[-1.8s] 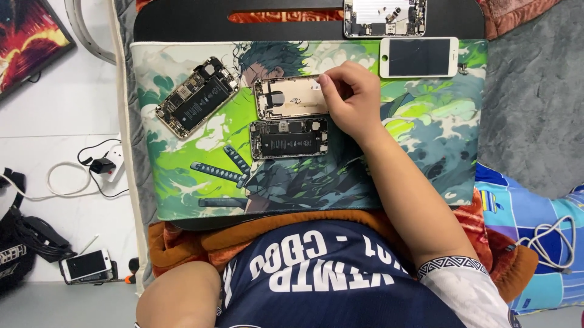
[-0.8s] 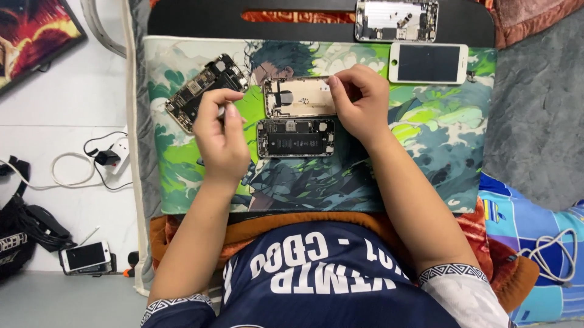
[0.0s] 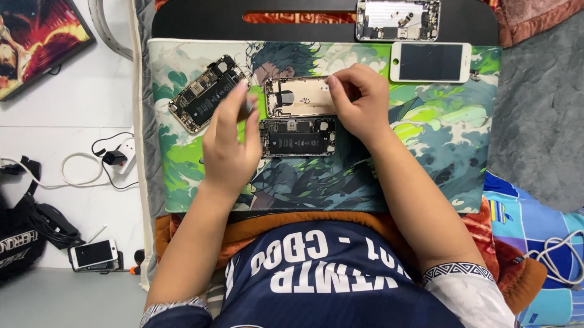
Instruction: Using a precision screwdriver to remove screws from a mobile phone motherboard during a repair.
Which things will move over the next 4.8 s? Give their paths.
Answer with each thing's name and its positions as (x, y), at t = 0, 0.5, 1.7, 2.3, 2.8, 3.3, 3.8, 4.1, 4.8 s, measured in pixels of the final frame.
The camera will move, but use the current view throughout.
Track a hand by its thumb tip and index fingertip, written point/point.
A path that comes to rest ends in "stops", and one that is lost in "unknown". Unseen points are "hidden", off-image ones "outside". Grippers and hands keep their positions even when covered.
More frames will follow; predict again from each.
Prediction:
gray precision screwdriver: (246, 108) (289, 81) (290, 79) (287, 81) (291, 83) (297, 87) stops
left hand: (257, 112)/(244, 81) (299, 91)/(287, 58) (301, 88)/(282, 57) (301, 89)/(276, 57) (304, 92)/(280, 60) (308, 96)/(291, 64) (308, 95)/(290, 66) (307, 94)/(287, 64) (308, 96)/(292, 67)
right hand: (331, 78)/(330, 84) (332, 79)/(332, 82) (309, 101)/(314, 102) (310, 107)/(310, 99) (311, 107)/(313, 105) stops

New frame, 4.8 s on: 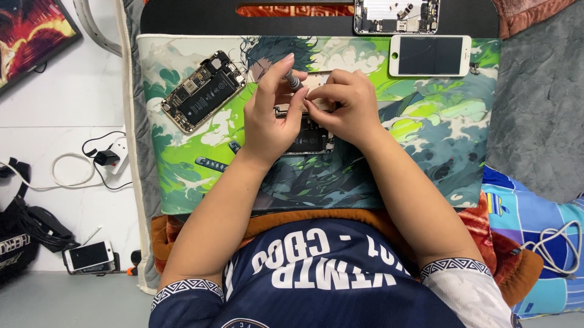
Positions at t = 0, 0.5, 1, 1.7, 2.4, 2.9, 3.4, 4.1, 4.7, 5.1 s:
gray precision screwdriver: (295, 83) (269, 73) (325, 116) (327, 110) (327, 111) (329, 113) (337, 121) hidden hidden hidden
left hand: (306, 91)/(289, 61) (286, 82)/(244, 47) (338, 127)/(321, 98) (337, 119)/(325, 91) (339, 120)/(326, 92) (339, 122)/(327, 93) (344, 126)/(343, 109) (344, 131)/(349, 131) (352, 131)/(342, 128) (351, 133)/(342, 129)
right hand: (309, 103)/(311, 102) (342, 117)/(341, 88) (326, 157)/(347, 127) (326, 155)/(342, 125) (332, 147)/(340, 136) (328, 153)/(341, 137) (330, 153)/(345, 139) (334, 152)/(347, 136) stops

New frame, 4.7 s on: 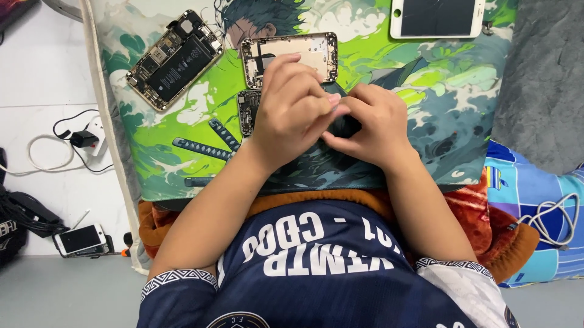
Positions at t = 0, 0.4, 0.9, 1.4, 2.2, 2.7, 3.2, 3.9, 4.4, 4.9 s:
gray precision screwdriver: hidden hidden hidden (268, 44) (283, 47) (283, 47) (270, 45) (259, 44) (273, 50) (283, 59)
left hand: (346, 106)/(334, 105) (345, 108)/(334, 106) (343, 107)/(341, 111) (283, 63)/(249, 22) (291, 63)/(271, 25) (290, 63)/(272, 25) (290, 60)/(247, 22) (280, 59)/(229, 23) (292, 64)/(248, 27) (299, 72)/(268, 42)
right hand: (328, 124)/(341, 111) (329, 123)/(341, 110) (327, 124)/(340, 110) (322, 128)/(335, 111) (323, 126)/(334, 112) (324, 127)/(335, 112) (316, 96)/(322, 82) (299, 74)/(299, 59) (301, 75)/(302, 71) (304, 78)/(304, 72)

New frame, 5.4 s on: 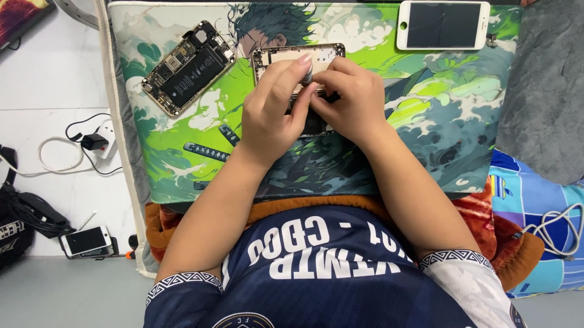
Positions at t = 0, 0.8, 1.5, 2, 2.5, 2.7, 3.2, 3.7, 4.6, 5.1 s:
gray precision screwdriver: (307, 77) (308, 79) (308, 86) (330, 100) (332, 101) hidden hidden hidden hidden hidden
left hand: (312, 83)/(306, 60) (312, 86)/(308, 61) (321, 100)/(299, 65) (340, 109)/(338, 78) (340, 110)/(341, 80) (345, 116)/(354, 97) (345, 116)/(345, 117) (348, 119)/(342, 126) (342, 125)/(344, 128) (334, 119)/(353, 94)
right hand: (313, 90)/(314, 85) (314, 93)/(314, 86) (331, 140)/(347, 113) (328, 139)/(344, 112) (329, 137)/(346, 113) (330, 134)/(348, 116) stops

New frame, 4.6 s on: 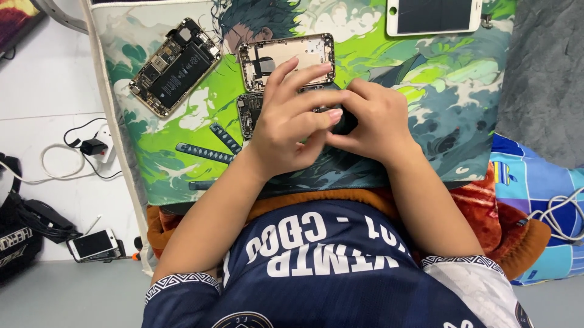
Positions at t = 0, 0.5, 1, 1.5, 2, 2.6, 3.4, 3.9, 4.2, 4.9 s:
gray precision screwdriver: hidden hidden (260, 46) (267, 56) (301, 71) (337, 111) (258, 63) (315, 104) (317, 104) (323, 111)
left hand: (332, 117)/(333, 121) (325, 112)/(340, 85) (272, 60)/(236, 22) (286, 72)/(237, 34) (318, 93)/(280, 48) (336, 112)/(362, 108) (279, 79)/(221, 38) (325, 112)/(321, 84) (323, 111)/(323, 84) (327, 116)/(332, 95)
right hand: (326, 126)/(335, 104) (324, 125)/(338, 104) (321, 125)/(333, 106) (324, 117)/(332, 100) (328, 104)/(331, 100) (330, 105)/(333, 107) (320, 134)/(339, 104) (320, 132)/(336, 114) (321, 131)/(336, 115) (321, 127)/(337, 116)

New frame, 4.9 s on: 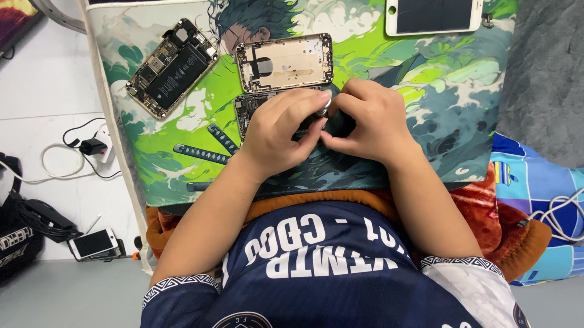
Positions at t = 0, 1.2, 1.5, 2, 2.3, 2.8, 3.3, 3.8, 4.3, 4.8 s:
gray precision screwdriver: (322, 110) (295, 85) (289, 79) (280, 52) (272, 54) (279, 63) (273, 61) (281, 69) stops
left hand: (327, 115)/(331, 94) (339, 127)/(341, 118) (300, 91)/(280, 64) (290, 69)/(265, 35) (286, 71)/(256, 39) (292, 78)/(265, 50) (289, 78)/(252, 47) (295, 82)/(264, 58) (293, 83)/(263, 61) (294, 82)/(261, 54)
right hand: (321, 126)/(337, 115) (323, 127)/(341, 115) (321, 130)/(337, 114) (323, 128)/(336, 114) (320, 122)/(332, 105) (301, 75)/(303, 73) (298, 78)/(298, 70) (303, 80)/(304, 75) stops

